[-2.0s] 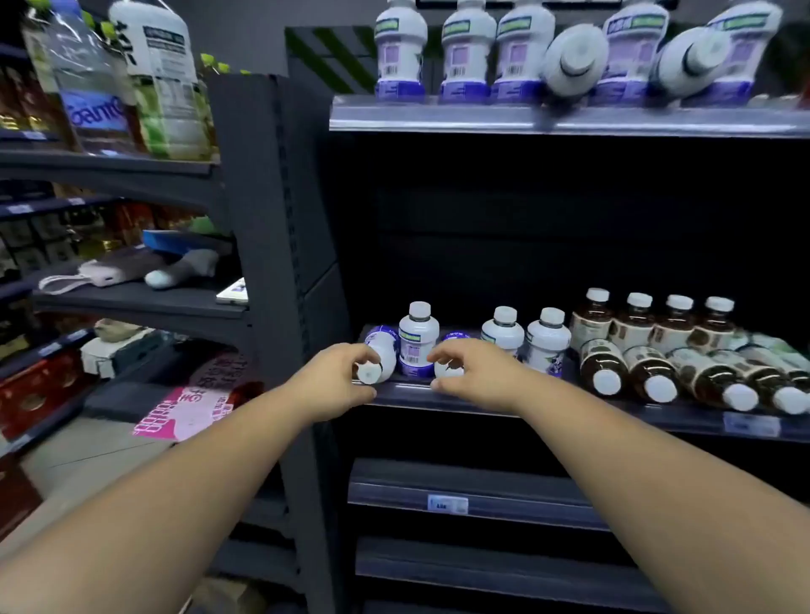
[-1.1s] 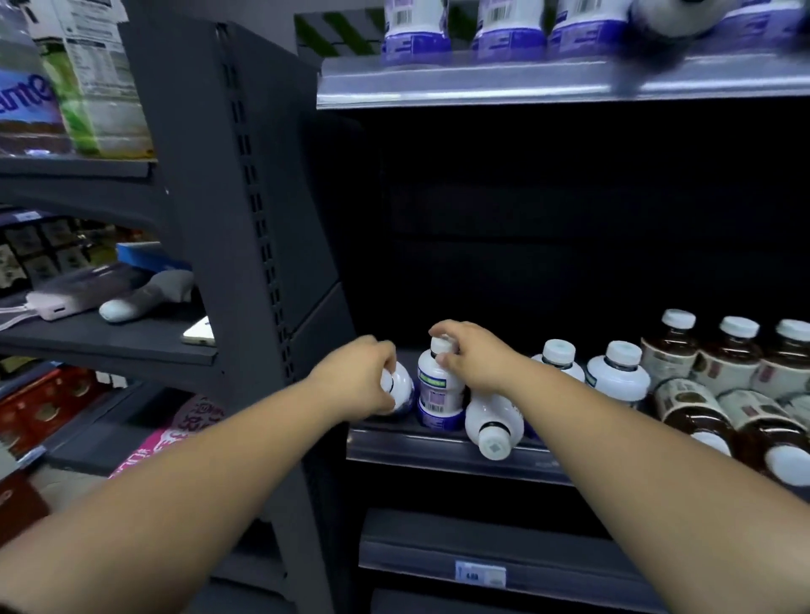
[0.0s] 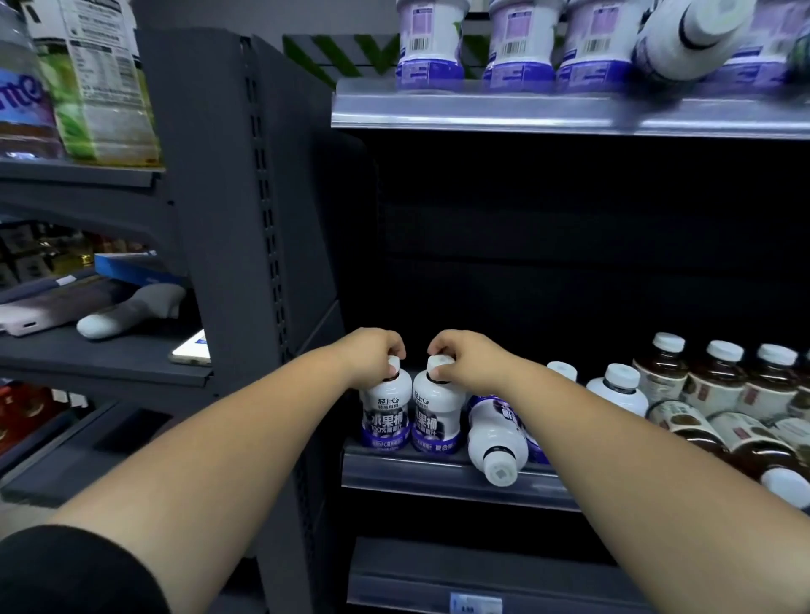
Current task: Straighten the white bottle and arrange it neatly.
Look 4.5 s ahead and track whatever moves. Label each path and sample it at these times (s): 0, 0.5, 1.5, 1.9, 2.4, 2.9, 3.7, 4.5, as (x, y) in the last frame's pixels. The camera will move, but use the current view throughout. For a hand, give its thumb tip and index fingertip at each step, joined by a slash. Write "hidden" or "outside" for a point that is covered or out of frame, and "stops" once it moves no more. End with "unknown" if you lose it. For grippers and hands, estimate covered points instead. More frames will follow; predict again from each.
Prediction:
white bottle with purple label: (437, 408) (425, 408) (426, 409) (427, 408) (425, 407) (426, 409) (417, 383) (417, 383)
white bottle with purple label: (496, 442) (496, 442) (489, 427) (483, 412) (477, 411) (477, 412) (480, 411) (485, 413)
white bottle with purple label: (561, 375) (561, 375) (561, 375) (561, 375) (561, 375) (561, 375) (561, 375) (563, 417)
left hand: (395, 367)/(402, 354) (378, 363)/(394, 354) (437, 370)/(439, 359) (436, 369)/(443, 357) (435, 370)/(444, 358) (436, 368)/(441, 355) (481, 377)/(484, 349) (491, 370)/(490, 350)
right hand: (429, 374)/(425, 349) (421, 374)/(412, 356) (495, 454)/(476, 424) (479, 388)/(473, 360) (470, 386)/(470, 360) (471, 383)/(466, 357) (516, 381)/(501, 342) (528, 388)/(521, 362)

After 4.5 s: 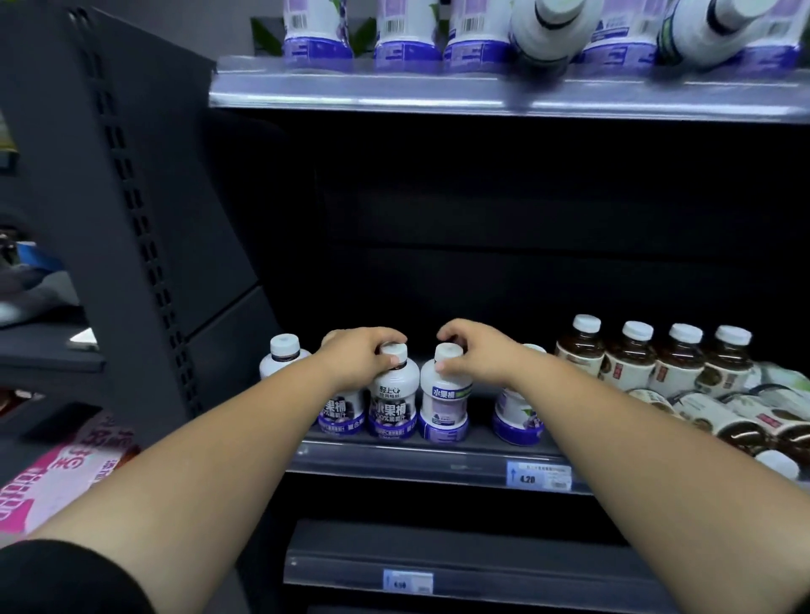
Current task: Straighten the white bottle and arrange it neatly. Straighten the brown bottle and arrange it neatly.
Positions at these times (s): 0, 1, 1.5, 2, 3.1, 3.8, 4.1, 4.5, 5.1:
white bottle with purple label: (394, 394) (394, 393) (374, 371) stops
white bottle with purple label: (445, 394) (431, 396) (448, 398) (449, 398) (425, 367) stops
white bottle with purple label: (519, 408) (519, 408) (519, 408) (513, 401) (515, 401) (585, 396) stops
brown bottle with white cap: (581, 347) (581, 347) (581, 347) (581, 347) (581, 347) (581, 347) (581, 347) (589, 353) (552, 364)
left hand: (400, 352)/(404, 332) (399, 351)/(405, 338) (472, 360)/(477, 330) (460, 362)/(469, 347) (524, 375)/(529, 336) (628, 403)/(621, 371) (609, 362)/(604, 331) (601, 336)/(604, 309) (565, 326)/(560, 324)
right hand: (437, 369)/(434, 344) (445, 362)/(439, 348) (514, 354)/(499, 330) (508, 370)/(505, 350) (544, 373)/(539, 339) (658, 390)/(642, 363) (646, 357)/(633, 326) (631, 341)/(621, 310) (616, 334)/(616, 319)

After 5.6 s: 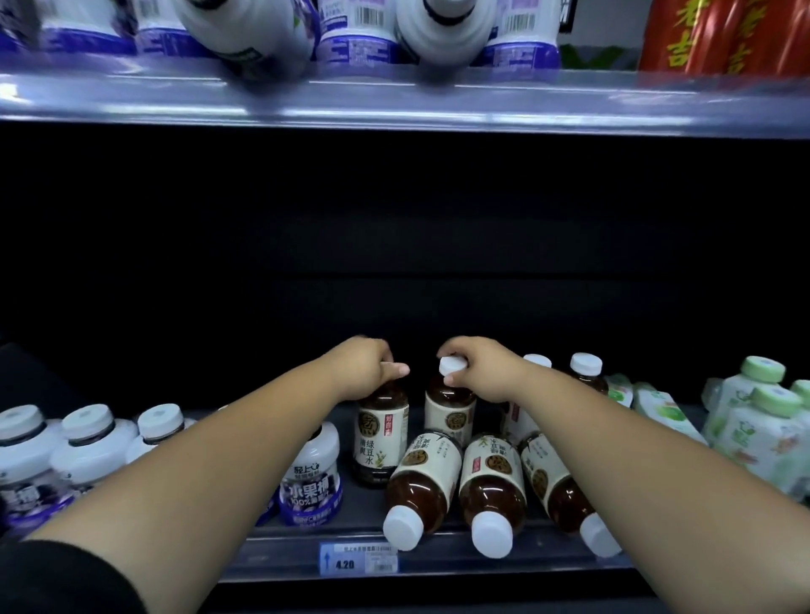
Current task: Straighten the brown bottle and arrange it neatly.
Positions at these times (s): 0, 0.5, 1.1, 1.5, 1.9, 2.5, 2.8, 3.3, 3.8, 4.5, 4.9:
brown bottle with white cap: (380, 428) (398, 408) (405, 409) (414, 400) (414, 400) (414, 400) (414, 400) (414, 400) (414, 400) (407, 384) (409, 388)
brown bottle with white cap: (449, 401) (451, 405) (456, 409) (475, 407) (475, 407) (475, 407) (475, 407) (475, 407) (475, 407) (453, 385) (457, 386)
brown bottle with white cap: (423, 485) (423, 485) (423, 485) (419, 477) (414, 473) (395, 460) (389, 456) (389, 464) (402, 459) (399, 467) (399, 467)
brown bottle with white cap: (492, 491) (492, 491) (492, 491) (482, 497) (485, 484) (457, 458) (450, 458) (453, 462) (464, 461) stops
left hand: (407, 370)/(391, 368) (424, 374)/(408, 357) (419, 405)/(420, 354) (418, 561)/(423, 492) (383, 517)/(392, 494) (408, 431)/(412, 398) (401, 421)/(400, 392) (396, 423)/(413, 407) (409, 421)/(429, 399) (412, 376)/(422, 355) (420, 389)/(428, 360)
right hand: (444, 379)/(437, 356) (449, 380)/(438, 356) (454, 406)/(444, 353) (487, 552)/(456, 493) (500, 559)/(465, 515) (456, 429)/(448, 412) (450, 429)/(432, 394) (452, 425)/(433, 404) (466, 421)/(444, 405) (447, 376)/(433, 359) (452, 382)/(437, 356)

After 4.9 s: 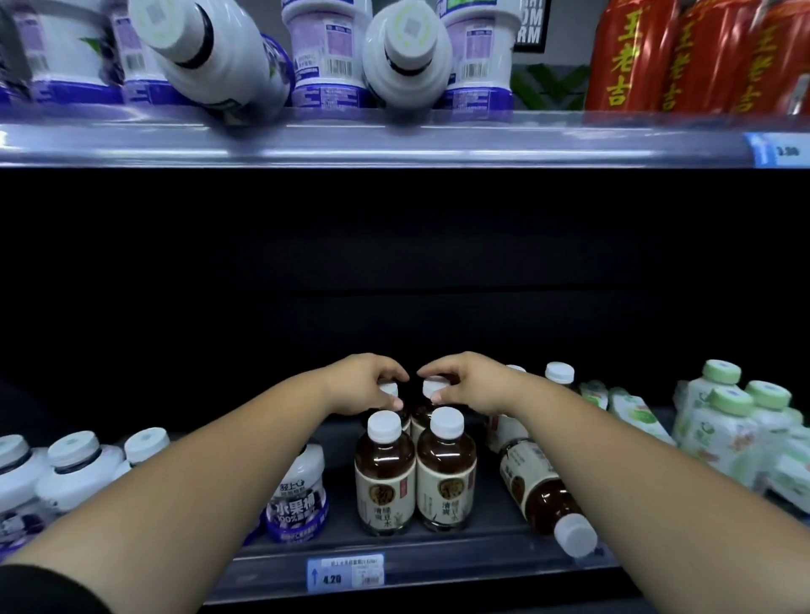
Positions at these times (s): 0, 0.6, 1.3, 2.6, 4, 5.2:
brown bottle with white cap: (509, 418) (509, 418) (527, 408) (503, 393) stops
brown bottle with white cap: (559, 377) (559, 377) (563, 403) (562, 406) (562, 406) (539, 392)
brown bottle with white cap: (542, 494) (542, 494) (542, 494) (560, 498) (526, 478) (540, 477)
brown bottle with white cap: (607, 481) (607, 481) (607, 481) (622, 493) (588, 472) (573, 453)
left hand: (401, 403)/(409, 375) (527, 426)/(534, 404) (528, 391)/(521, 363) (561, 499)/(569, 443) (529, 429)/(510, 435) (517, 389)/(511, 370)
right hand: (431, 396)/(417, 370) (562, 428)/(546, 399) (563, 397)/(558, 351) (593, 474)/(561, 424) (577, 432)/(565, 418) (540, 380)/(529, 360)

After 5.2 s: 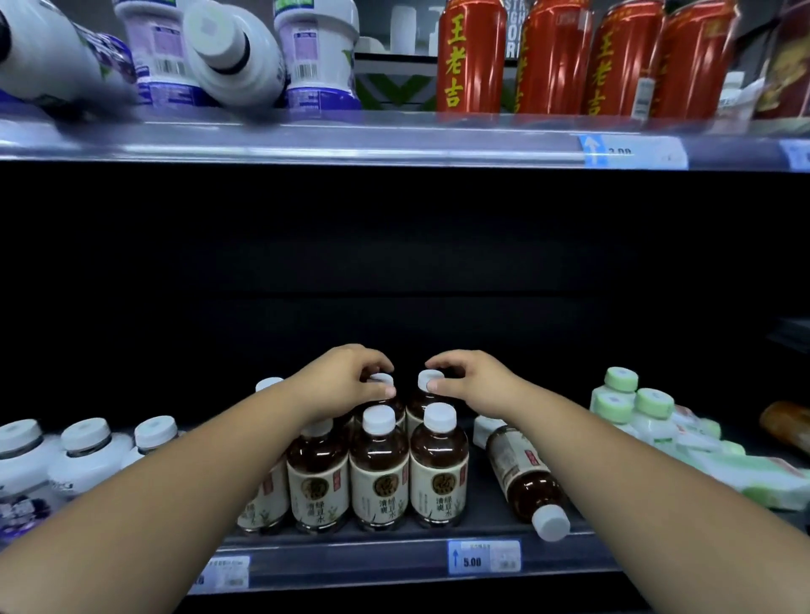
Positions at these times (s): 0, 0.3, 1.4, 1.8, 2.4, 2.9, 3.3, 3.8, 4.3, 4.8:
brown bottle with white cap: (439, 465) (439, 465) (439, 465) (439, 465) (439, 465) (451, 471) (446, 468) (452, 469) (459, 441) (459, 441)
brown bottle with white cap: (524, 479) (524, 479) (537, 480) (528, 471) (524, 476) (497, 462) (496, 462) (497, 460) stops
left hand: (395, 391)/(397, 372) (392, 400)/(401, 378) (562, 542)/(569, 486) (574, 574)/(563, 514) (530, 505)/(542, 467) (456, 433)/(459, 392) (453, 432)/(450, 400) (454, 435)/(450, 405) (548, 451)/(537, 414) (664, 506)/(657, 434)
right hand: (424, 382)/(423, 363) (421, 389)/(412, 372) (580, 512)/(578, 467) (577, 565)/(566, 511) (540, 525)/(532, 440) (488, 496)/(507, 426) (485, 516)/(504, 437) (488, 515)/(503, 442) (569, 517)/(571, 456) (723, 490)/(728, 454)

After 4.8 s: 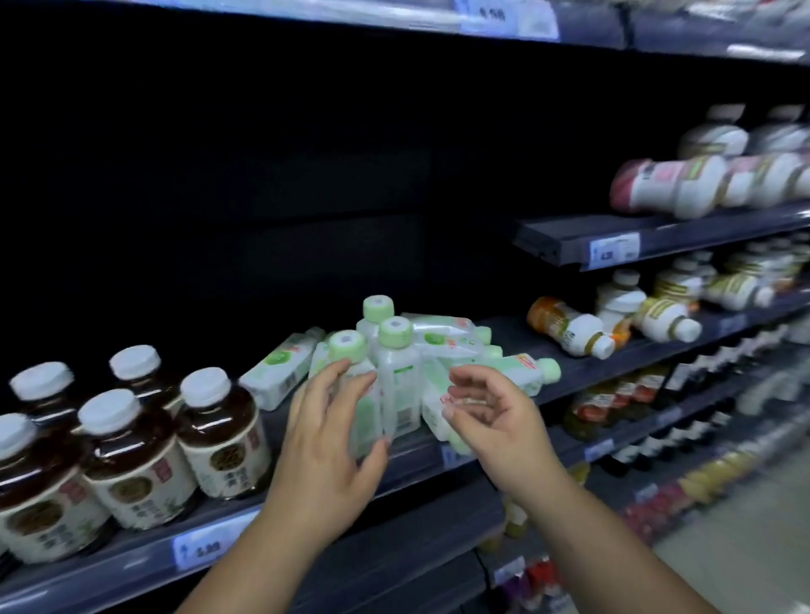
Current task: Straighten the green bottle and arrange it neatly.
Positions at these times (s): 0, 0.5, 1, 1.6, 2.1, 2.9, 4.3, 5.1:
pale green bottle with green cap: (443, 408) (442, 402) (436, 383) (445, 370) (476, 369) stops
pale green bottle with green cap: (513, 373) (494, 379) (492, 367) (489, 354) (517, 364) stops
pale green bottle with green cap: (352, 386) (352, 386) (352, 386) (352, 386) (352, 386) (392, 386) (411, 364) (411, 364)
pale green bottle with green cap: (399, 376) (399, 376) (399, 376) (399, 376) (399, 376) (436, 378) hidden hidden
pale green bottle with green cap: (319, 379) (319, 379) (319, 379) (319, 379) (319, 379) (319, 379) (324, 366) (309, 364)
left hand: (385, 441)/(371, 372) (470, 468)/(476, 405) (477, 395)/(467, 357) (479, 342)/(467, 307) (509, 326)/(487, 282) (395, 353)/(398, 325) (278, 368)/(286, 334) (282, 381)/(255, 383)
right hand: (442, 409)/(448, 373) (519, 386)/(516, 354) (543, 368)/(528, 326) (505, 352)/(495, 311) (533, 333)/(527, 265) (430, 346)/(408, 338) (308, 400)/(311, 374) (270, 386)/(329, 351)

